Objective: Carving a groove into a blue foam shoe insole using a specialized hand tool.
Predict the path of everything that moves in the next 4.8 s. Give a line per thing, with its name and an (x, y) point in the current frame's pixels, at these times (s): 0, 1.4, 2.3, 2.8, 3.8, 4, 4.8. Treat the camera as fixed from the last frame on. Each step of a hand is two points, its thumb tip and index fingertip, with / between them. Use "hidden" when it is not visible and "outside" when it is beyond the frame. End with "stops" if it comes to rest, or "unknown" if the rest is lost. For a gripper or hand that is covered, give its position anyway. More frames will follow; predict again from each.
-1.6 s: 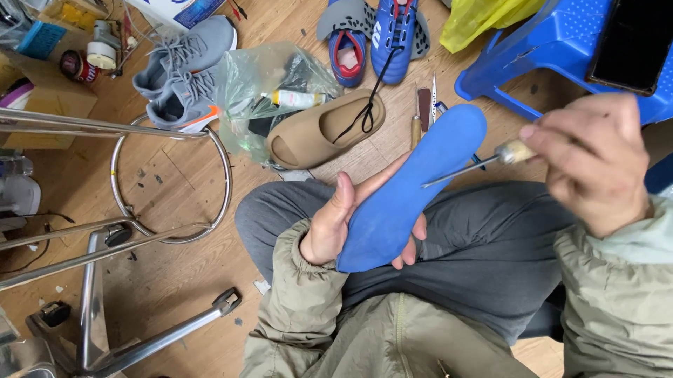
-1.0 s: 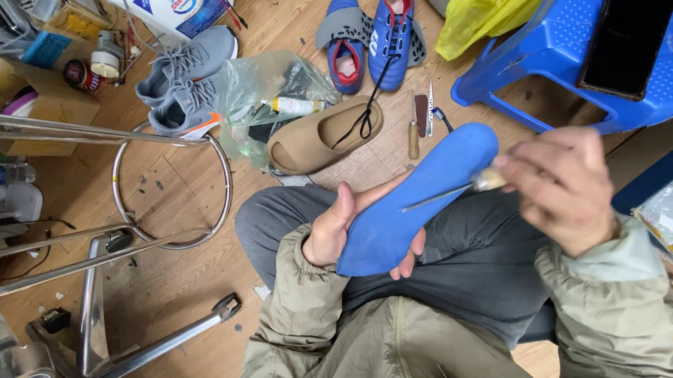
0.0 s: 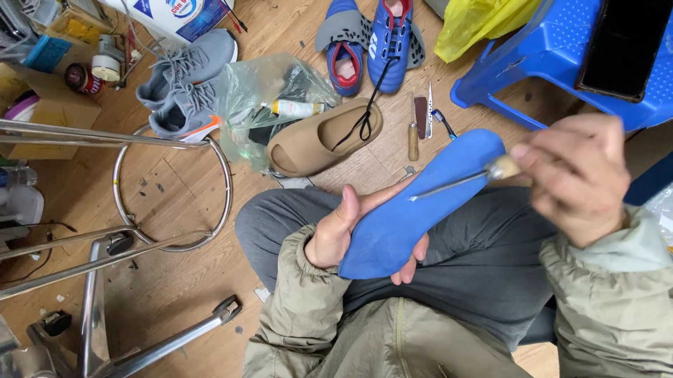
blue foam insole: (420, 205) (422, 211) (408, 207) (380, 168) (342, 130) (342, 131) (342, 136)
wooden-handled grooving tool: (494, 171) (482, 174) (556, 133) (434, 184) (406, 177) (404, 179) (397, 177)
left hand: (346, 185)/(432, 178) (357, 190)/(434, 179) (328, 191)/(416, 173) (320, 180)/(382, 152) (292, 150)/(340, 121) stops
right hand: (519, 161)/(512, 151) (500, 167)/(494, 152) (579, 124)/(584, 114) (436, 190)/(431, 188) (405, 182)/(399, 170) (404, 182)/(398, 171) (399, 183)/(394, 170)

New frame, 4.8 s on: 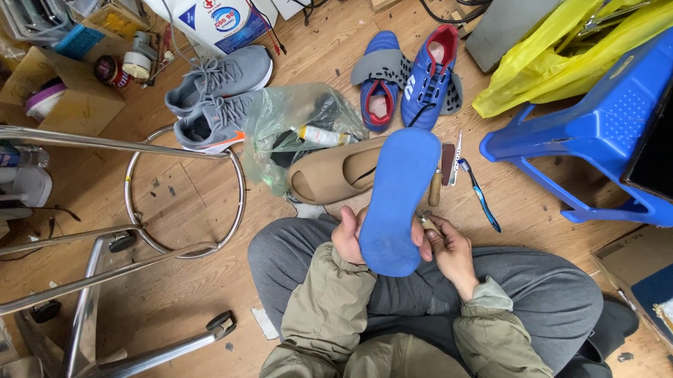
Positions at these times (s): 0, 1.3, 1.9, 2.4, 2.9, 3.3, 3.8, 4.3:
blue foam insole: (399, 202) (409, 206) (416, 265) (398, 268) (393, 268) (392, 267) (389, 270) (384, 265)
wooden-handled grooving tool: (427, 224) hidden (492, 261) (442, 298) (427, 284) (426, 270) (421, 274) (416, 276)
left hand: (342, 205)/(403, 193) (389, 258)/(416, 186) (344, 248)/(433, 285) (365, 268)/(396, 227) (356, 285)/(393, 229) (358, 290)/(402, 226) (352, 289)/(400, 231) (349, 283)/(400, 230)
right hand: (429, 230)/(424, 216) (434, 237)/(427, 223) (486, 272)/(491, 248) (449, 309)/(452, 279) (426, 296)/(439, 276) (427, 291)/(430, 279) (427, 292)/(428, 285) (421, 296)/(423, 283)

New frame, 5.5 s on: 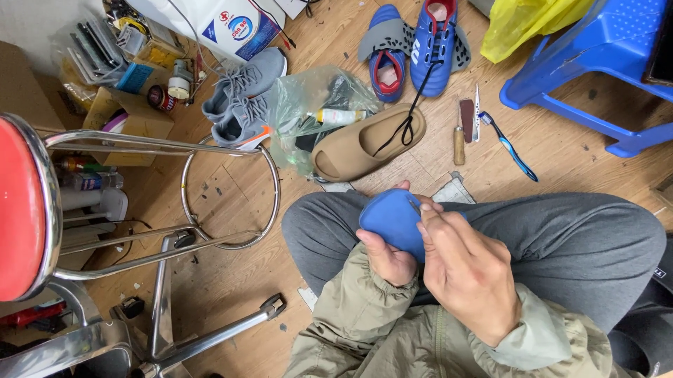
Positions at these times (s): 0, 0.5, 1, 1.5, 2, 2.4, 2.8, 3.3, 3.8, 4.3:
blue foam insole: (395, 222) (396, 223) (396, 219) (396, 219) (396, 218) (396, 219) (402, 222) (403, 219) (410, 251) (414, 252)
wooden-handled grooving tool: (419, 212) (419, 211) (416, 210) (414, 212) (411, 216) (416, 210) (424, 208) (428, 206) (553, 180) (568, 182)
left hand: (359, 236)/(402, 184) (362, 237)/(405, 184) (364, 235)/(408, 185) (363, 233)/(410, 183) (363, 233)/(410, 183) (364, 233)/(410, 184) (366, 233)/(413, 184) (367, 230)/(413, 184) (373, 212)/(436, 203) (380, 215)/(443, 214)
right hand: (428, 227)/(425, 211) (428, 229)/(426, 211) (424, 231)/(424, 218) (424, 232)/(423, 225) (420, 236)/(416, 226) (424, 233)/(425, 227) (430, 227)/(431, 223) (435, 229)/(436, 226) (480, 186)/(468, 182) (491, 188)/(479, 183)

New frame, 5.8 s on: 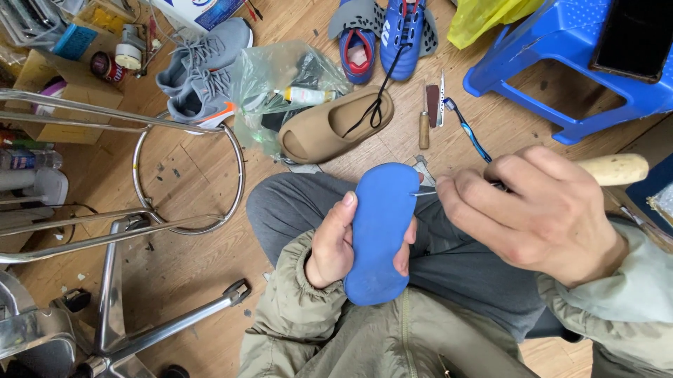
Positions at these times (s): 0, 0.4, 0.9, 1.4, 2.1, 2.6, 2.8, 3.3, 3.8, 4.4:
blue foam insole: (380, 234) (382, 234) (384, 231) (385, 228) (385, 227) (389, 225) stops
wooden-handled grooving tool: (531, 182) (534, 183) (526, 192) (520, 192) (520, 189) (519, 189) (515, 187) (508, 189) (504, 196) (518, 178)
left hand: (348, 195)/(412, 199) (349, 196)/(411, 200) (353, 197)/(410, 207) (353, 192)/(410, 213) (355, 188)/(413, 206) (361, 188)/(419, 198) (361, 189)/(416, 211) (363, 187)/(415, 164) (361, 192)/(419, 197) (363, 189)/(417, 209)
right hand: (453, 172)/(446, 174) (458, 182)/(448, 174) (473, 197)/(447, 184) (468, 200)/(446, 186) (479, 205)/(449, 185) (452, 188)/(446, 179) (458, 194)/(441, 176) (450, 188)/(440, 183) (451, 200)/(435, 187) (463, 171)/(454, 164)

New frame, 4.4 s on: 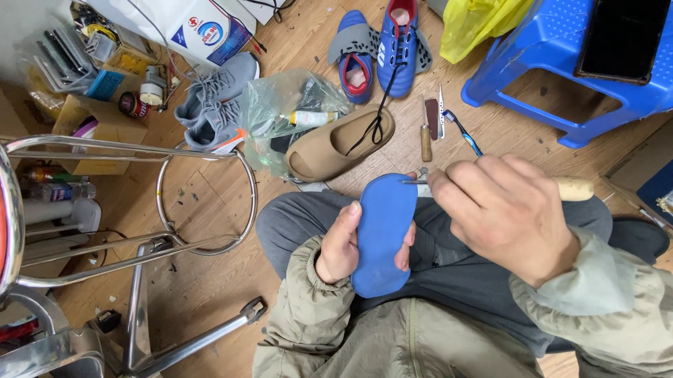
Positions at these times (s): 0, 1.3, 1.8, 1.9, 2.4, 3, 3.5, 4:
wooden-handled grooving tool: (497, 186) (497, 191) (486, 197) (475, 214) (473, 216) (464, 224) stops
left hand: (354, 204)/(409, 220) (360, 206)/(410, 223) (362, 203)/(413, 189) (366, 205)/(414, 188) (352, 190)/(410, 202) (364, 186)/(420, 187) (367, 188)/(406, 190) (372, 188)/(403, 190)
right hand: (446, 182)/(436, 176) (442, 182)/(434, 173) (449, 189)/(436, 180) (422, 206)/(422, 207) (419, 212)/(417, 212) (400, 222)/(410, 228) (401, 229)/(400, 215) (402, 231)/(400, 218)

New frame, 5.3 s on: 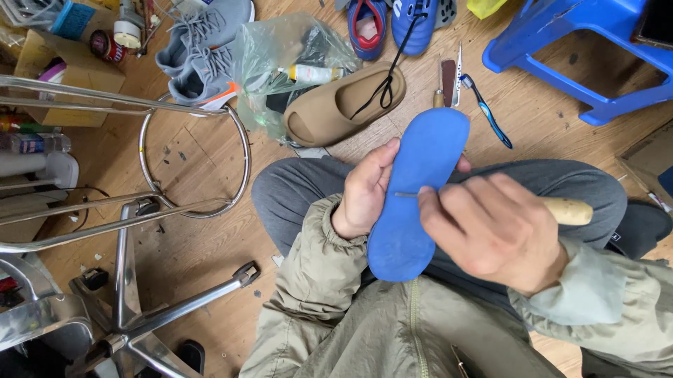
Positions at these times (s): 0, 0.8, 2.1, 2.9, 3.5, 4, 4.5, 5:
blue foam insole: (412, 194) (421, 200) (421, 187) (417, 218) (374, 206) (425, 188) (392, 149) (396, 119)
wooden-handled grooving tool: (493, 204) (533, 173) (524, 171) (579, 177) (474, 259) (481, 247) (447, 212) (485, 157)
left hand: (392, 143)/(451, 142) (408, 146)/(449, 182) (402, 143)/(446, 159) (403, 162)/(458, 176) (290, 202)/(325, 135) (417, 253)/(410, 176) (348, 177)/(416, 118) (322, 128)/(426, 148)
right hand: (436, 192)/(425, 190) (469, 161)/(462, 153) (454, 157)/(463, 167) (517, 142)/(522, 166) (468, 251)/(469, 246) (484, 231)/(487, 230) (449, 210)/(453, 206) (454, 166)/(433, 152)

